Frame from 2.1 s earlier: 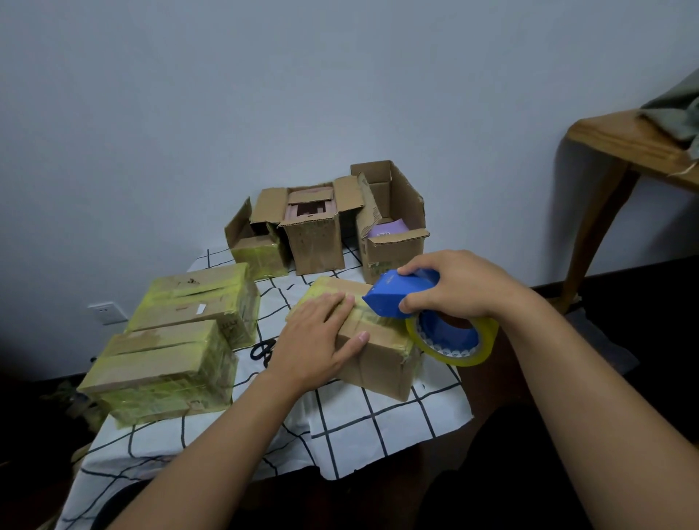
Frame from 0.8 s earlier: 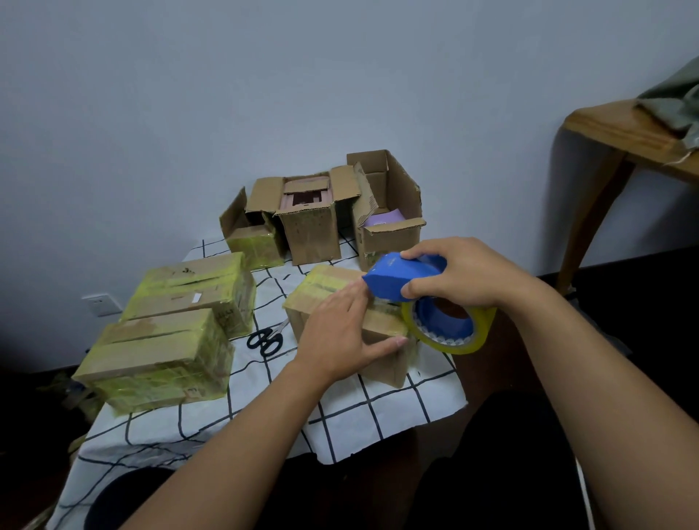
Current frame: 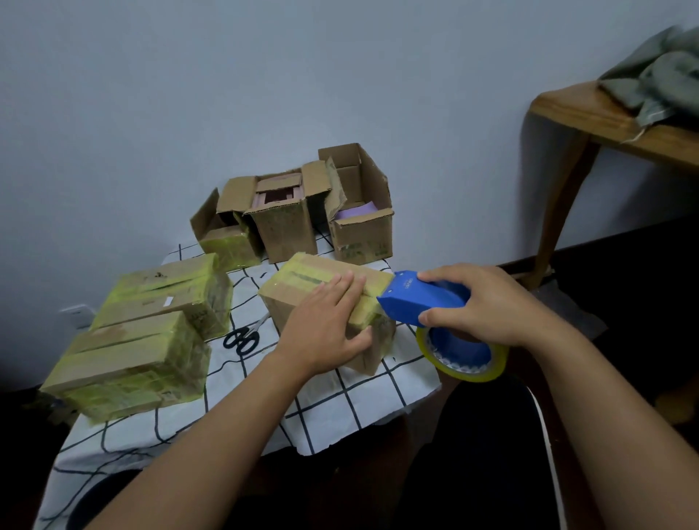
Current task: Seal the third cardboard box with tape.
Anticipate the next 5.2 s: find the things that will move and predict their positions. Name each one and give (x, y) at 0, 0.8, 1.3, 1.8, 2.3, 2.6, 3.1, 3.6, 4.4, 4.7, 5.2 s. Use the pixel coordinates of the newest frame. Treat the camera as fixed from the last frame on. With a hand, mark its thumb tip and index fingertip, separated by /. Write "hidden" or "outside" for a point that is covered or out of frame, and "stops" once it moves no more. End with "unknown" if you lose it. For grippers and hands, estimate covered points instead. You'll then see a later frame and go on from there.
blue tape dispenser with yellow tape roll: (442, 321) (432, 352) (443, 364) (447, 371) (449, 328) (434, 324) (394, 332) stops
closed brown cardboard box with taped seam: (328, 309) (342, 307) (341, 309) (342, 308) (347, 307) (341, 307) (324, 315) stops
left hand: (369, 326)/(363, 272) (375, 315)/(382, 282) (378, 305)/(382, 278) (381, 313)/(382, 278) (371, 320)/(364, 283) (355, 317)/(354, 279) (334, 337)/(318, 287) (321, 340)/(318, 290) (321, 338)/(327, 291) (315, 350)/(325, 301) (357, 320)/(330, 315)
right hand: (418, 315)/(416, 271) (417, 342)/(425, 297) (416, 354)/(411, 318) (411, 358)/(431, 340) (429, 306)/(441, 265) (421, 307)/(441, 275) (383, 324)/(400, 289) (385, 323)/(401, 289) (382, 316)/(400, 286) stops

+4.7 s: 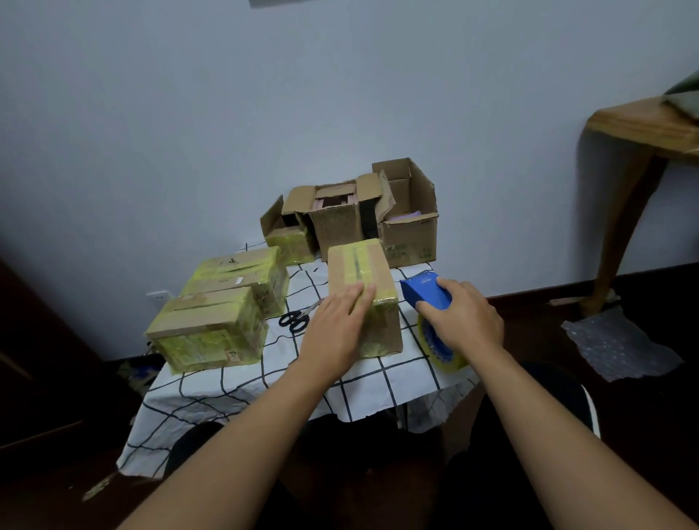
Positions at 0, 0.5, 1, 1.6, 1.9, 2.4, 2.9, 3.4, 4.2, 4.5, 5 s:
blue tape dispenser with yellow tape roll: (434, 315) (436, 313) (447, 314) (458, 311) (452, 313) (450, 314) (449, 315) (445, 315) (466, 292) (447, 296) (404, 306)
closed brown cardboard box with taped seam: (364, 297) (366, 296) (361, 302) (364, 300) (362, 300) (358, 295) (372, 291) (379, 296) (376, 297) (372, 302) (372, 302)
left hand: (359, 325)/(371, 282) (399, 299)/(374, 295) (367, 302)/(350, 279) (400, 302)/(382, 271) (411, 293)/(399, 260) (394, 295)/(411, 260) (392, 291)/(391, 277) (386, 308)/(384, 282) (393, 325)/(387, 275) (377, 232)/(393, 285) (356, 258)/(358, 284)
right hand: (421, 297)/(442, 275) (423, 297)/(445, 275) (441, 295)/(464, 278) (454, 292)/(477, 279) (445, 295)/(469, 277) (443, 299)/(469, 279) (443, 299)/(468, 280) (439, 300)/(464, 279) (452, 270)/(473, 246) (448, 277)/(444, 234) (413, 288)/(401, 241)

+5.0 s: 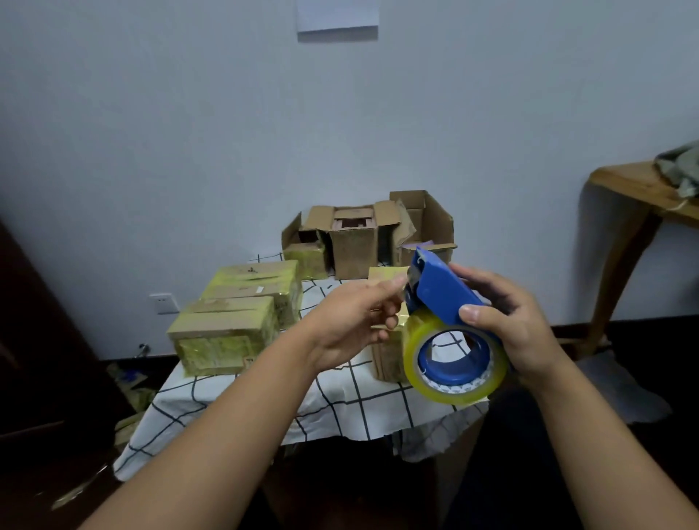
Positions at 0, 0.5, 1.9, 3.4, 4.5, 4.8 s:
blue tape dispenser with yellow tape roll: (450, 326) (454, 336) (479, 323) (477, 336) (471, 340) (487, 341)
left hand: (405, 277)/(404, 302) (397, 307)/(393, 324) (365, 314)/(353, 305) (363, 312)/(349, 312) (392, 346)/(409, 315) (393, 348)/(412, 314)
right hand: (464, 309)/(448, 267) (459, 331)/(447, 284) (466, 323)/(448, 288) (466, 336)/(450, 301) (463, 339)/(451, 302) (475, 339)/(462, 302)

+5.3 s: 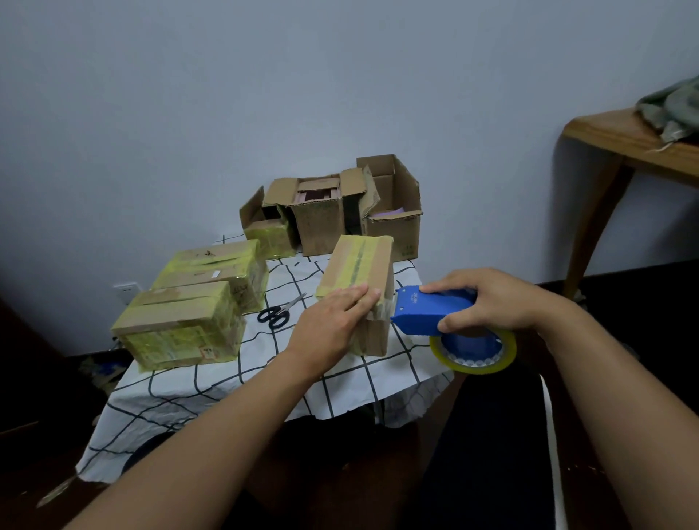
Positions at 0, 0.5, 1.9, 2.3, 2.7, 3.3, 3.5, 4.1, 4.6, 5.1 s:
blue tape dispenser with yellow tape roll: (455, 325) (446, 312) (416, 302) (424, 304) (415, 215) (371, 232) stops
left hand: (357, 321)/(373, 289) (359, 319)/(373, 288) (313, 296)/(306, 300) (317, 305)/(321, 314) (319, 305)/(320, 314) (321, 307)/(323, 312) (322, 305)/(319, 305) (344, 327)/(323, 299) (343, 326)/(317, 286) (335, 305)/(317, 280)
right hand: (435, 323)/(417, 288) (409, 310)/(393, 291) (406, 296)/(432, 277) (415, 291)/(442, 278) (407, 204)/(442, 182) (361, 219)/(386, 192) stops

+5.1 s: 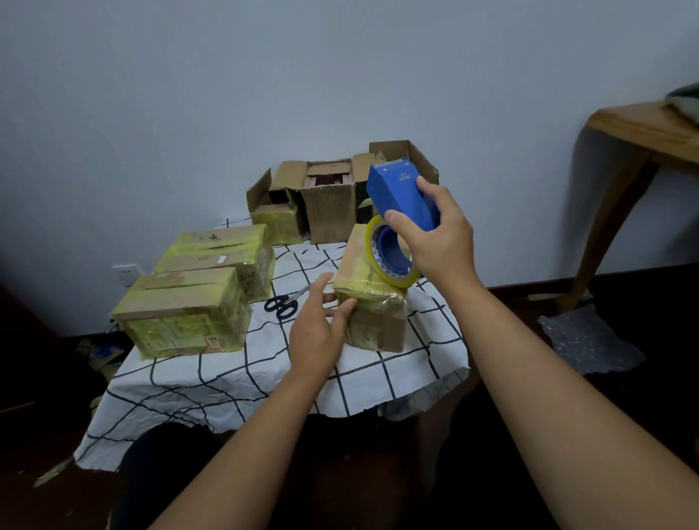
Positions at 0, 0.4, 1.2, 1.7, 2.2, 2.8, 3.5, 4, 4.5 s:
left hand: (351, 297)/(333, 270) (359, 315)/(324, 276) (353, 283)/(343, 264) (365, 301)/(359, 282) (357, 297)/(360, 284) (350, 301)/(357, 281) (358, 282)/(365, 285) (367, 296)/(363, 286) (371, 303)/(363, 285)

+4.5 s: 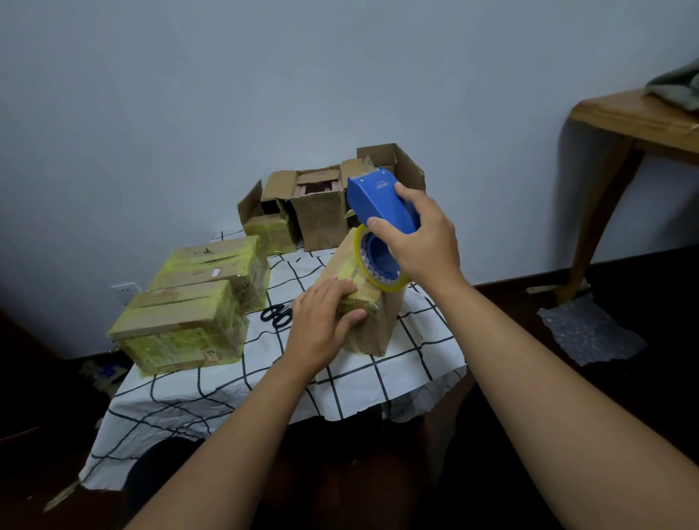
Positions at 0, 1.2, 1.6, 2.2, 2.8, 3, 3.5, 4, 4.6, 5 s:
blue tape dispenser with yellow tape roll: (382, 228) (380, 229) (381, 228) (382, 228) (382, 229) (382, 228) (382, 228) (381, 228) (440, 227) (471, 254)
closed brown cardboard box with taped seam: (359, 294) (358, 293) (360, 293) (361, 293) (360, 294) (361, 294) (361, 293) (357, 294) (368, 289) (369, 313)
left hand: (361, 307)/(354, 290) (371, 303)/(354, 291) (380, 297)/(352, 295) (384, 307)/(353, 296) (375, 309)/(352, 298) (371, 302)/(353, 297) (360, 296)/(356, 291) (342, 299)/(353, 285) (374, 292)/(366, 273) (375, 287)/(367, 264)
right hand: (371, 217)/(398, 183) (370, 218)/(396, 184) (371, 218)/(397, 184) (369, 218)/(397, 184) (371, 219)/(398, 185) (372, 218)/(399, 184) (372, 217)/(399, 184) (370, 218)/(397, 185) (432, 208)/(467, 180) (465, 240)/(505, 207)

